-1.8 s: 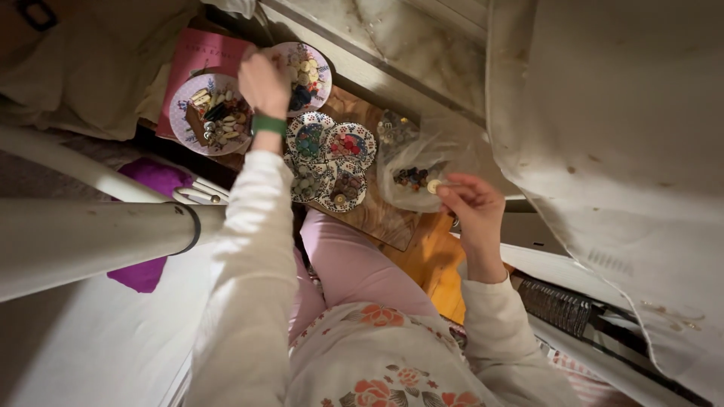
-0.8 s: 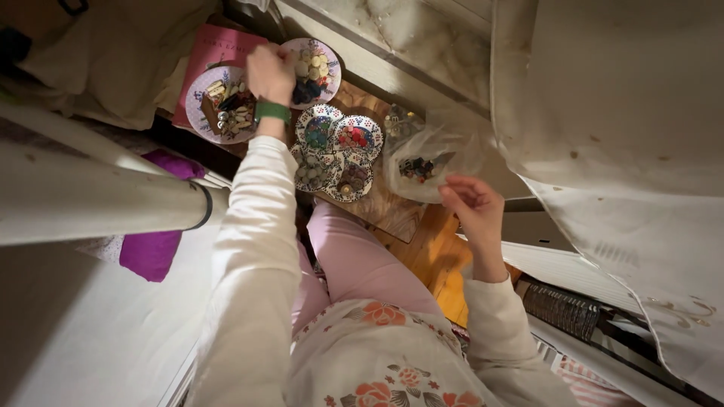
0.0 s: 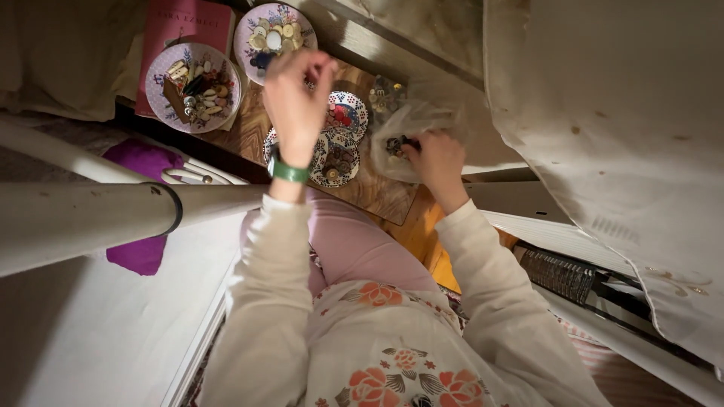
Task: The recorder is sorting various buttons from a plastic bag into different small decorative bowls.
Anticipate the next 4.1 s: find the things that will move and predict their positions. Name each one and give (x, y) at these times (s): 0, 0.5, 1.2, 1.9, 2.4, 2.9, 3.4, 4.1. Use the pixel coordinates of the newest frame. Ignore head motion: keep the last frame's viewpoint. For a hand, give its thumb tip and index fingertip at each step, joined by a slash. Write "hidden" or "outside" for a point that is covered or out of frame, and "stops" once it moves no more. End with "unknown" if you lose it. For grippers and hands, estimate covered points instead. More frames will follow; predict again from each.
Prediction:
clear plastic bag of buttons: (409, 138) (409, 138) (409, 138) (409, 138) (409, 138) (415, 120) (413, 122) (412, 132)
dark blue button: hidden (413, 156) (387, 195) hidden hidden hidden hidden hidden
left hand: (326, 59)/(324, 58) (382, 179)/(380, 171) (382, 196)/(384, 182) (248, 74)/(249, 65) (239, 47)/(237, 48) (366, 79)/(373, 76) (378, 132)/(381, 134) (416, 162)/(425, 157)
right hand: (405, 148)/(413, 140) (415, 162)/(421, 155) (390, 208)/(399, 196) (417, 189)/(423, 180) (423, 150)/(425, 141) (421, 115)/(419, 105) (412, 128)/(419, 118) (440, 155)/(438, 152)

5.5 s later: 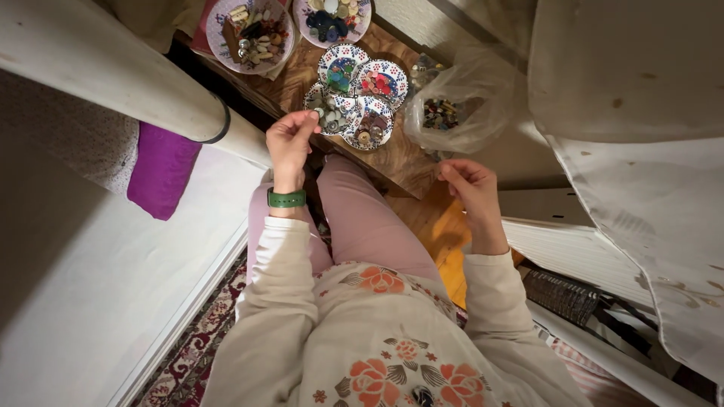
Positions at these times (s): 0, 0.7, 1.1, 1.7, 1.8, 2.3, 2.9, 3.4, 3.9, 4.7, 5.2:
small grey button: hidden hidden hidden hidden hidden hidden (413, 153) (344, 112) hidden hidden hidden
left hand: (314, 115)/(315, 114) outside outside (391, 62)/(391, 61) (395, 90)/(394, 88) (421, 155)/(416, 148) (406, 159)/(412, 152) (340, 114)/(341, 110) (334, 114)/(327, 110) (383, 142)/(379, 132) (441, 146)/(453, 141)
right hand: (446, 168)/(443, 164) (458, 161)/(455, 154) (473, 153)/(471, 147) (441, 119)/(449, 110) (440, 123)/(449, 114) (450, 113)/(458, 112) (421, 160)/(434, 144) (456, 160)/(460, 146) (468, 161)/(474, 148) (448, 121)/(454, 121) (470, 148)/(475, 123)

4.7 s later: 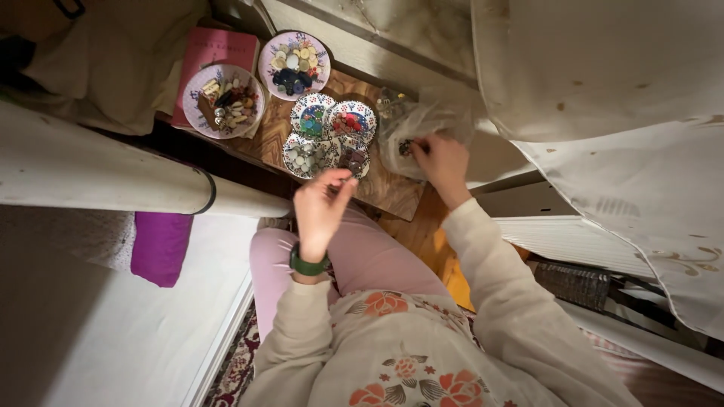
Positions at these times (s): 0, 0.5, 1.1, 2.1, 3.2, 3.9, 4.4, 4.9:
clear plastic bag of buttons: (416, 136) (416, 136) (416, 136) (416, 136) (404, 114) (405, 124) stops
small cream button: hidden (422, 169) (312, 133) hidden hidden hidden hidden hidden
cream rimmed button: hidden hidden hidden hidden hidden (414, 137) (400, 171) (387, 185)
left hand: (351, 179)/(345, 171) (403, 173)/(415, 166) (311, 137)/(311, 133) (293, 32)/(283, 29) (377, 141)/(390, 125) (388, 145)/(393, 131) (393, 169)/(396, 162) (379, 188)/(385, 183)
right hand: (413, 146)/(420, 145) (430, 170)/(431, 147) (416, 175)/(417, 158) (422, 145)/(423, 132) (397, 117)/(405, 116) (422, 137)/(420, 137) (401, 180)/(406, 162) (389, 193)/(397, 178)

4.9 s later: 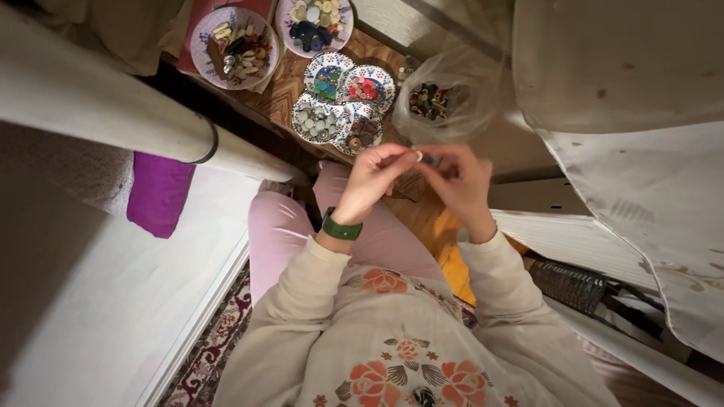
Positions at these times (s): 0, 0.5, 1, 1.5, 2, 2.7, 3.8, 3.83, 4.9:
cream rimmed button: (417, 155) (346, 110) hidden hidden hidden hidden hidden hidden hidden
light blue button: hidden hidden hidden hidden hidden (436, 97) (410, 166) (406, 167) hidden
left hand: (409, 157)/(415, 153) (344, 115)/(342, 110) outside outside outside (330, 121)/(327, 116) (401, 173)/(405, 167) (395, 171)/(400, 165) (326, 76)/(318, 79)
right hand: (419, 164)/(430, 148) (418, 164)/(422, 154) (441, 151)/(447, 142) (438, 95)/(440, 88) (421, 95)/(437, 97) (442, 109)/(446, 98) (421, 172)/(429, 159) (420, 172)/(427, 159) (442, 151)/(442, 145)

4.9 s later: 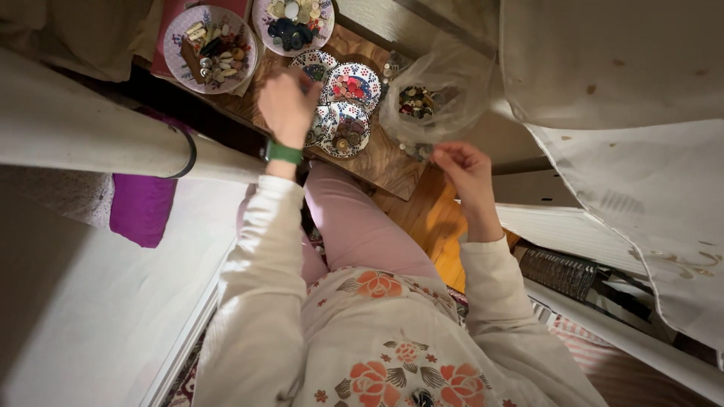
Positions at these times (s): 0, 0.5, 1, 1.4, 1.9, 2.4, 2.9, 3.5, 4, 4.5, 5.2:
left hand: (316, 82)/(308, 85) (402, 148)/(401, 143) (412, 163)/(404, 157) (407, 161)/(401, 157) (401, 166)/(406, 159) (308, 69)/(306, 69) (298, 71)/(292, 73) (369, 132)/(363, 126) (375, 146)/(372, 139) (412, 152)/(411, 125) (310, 46)/(317, 46)
right hand: (438, 154)/(437, 147) (405, 105)/(410, 90) (406, 102)/(409, 93) (421, 106)/(423, 98) (412, 166)/(418, 147) (435, 148)/(440, 131) (444, 118)/(446, 108) (408, 94)/(414, 86) (412, 92)/(416, 88) (442, 132)/(447, 110) (432, 135)/(437, 115)

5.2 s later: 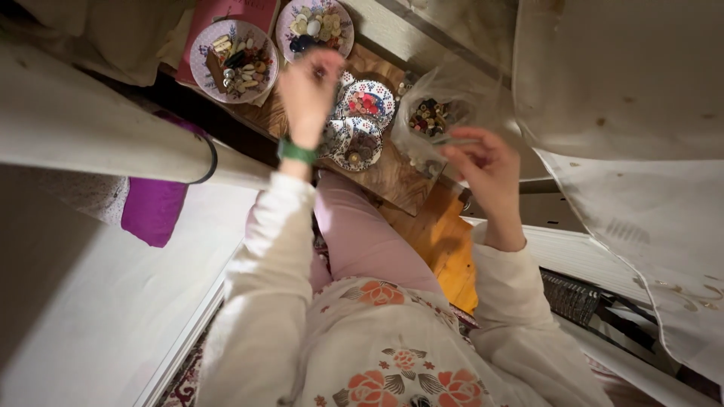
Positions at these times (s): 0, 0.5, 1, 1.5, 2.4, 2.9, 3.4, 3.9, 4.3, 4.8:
small pale grey button: hidden hidden hidden hidden (428, 148) (429, 181) hidden hidden hidden hidden
left hand: (333, 59)/(340, 60) (333, 24)/(315, 20) (334, 11)/(322, 7) (416, 135)/(422, 132) (418, 162)/(418, 150) (425, 193)/(431, 172) (362, 150)/(364, 143) (308, 141)/(301, 140) (415, 160)/(423, 149) (410, 138)/(427, 123)
right hand: (447, 151)/(454, 132) (468, 146)/(475, 131) (438, 119)/(437, 107) (433, 130)/(438, 119) (432, 147)/(437, 138) (438, 181)/(446, 169) (447, 182)/(448, 167) (445, 167)/(445, 151) (435, 168)/(434, 137) (456, 140)/(456, 130)

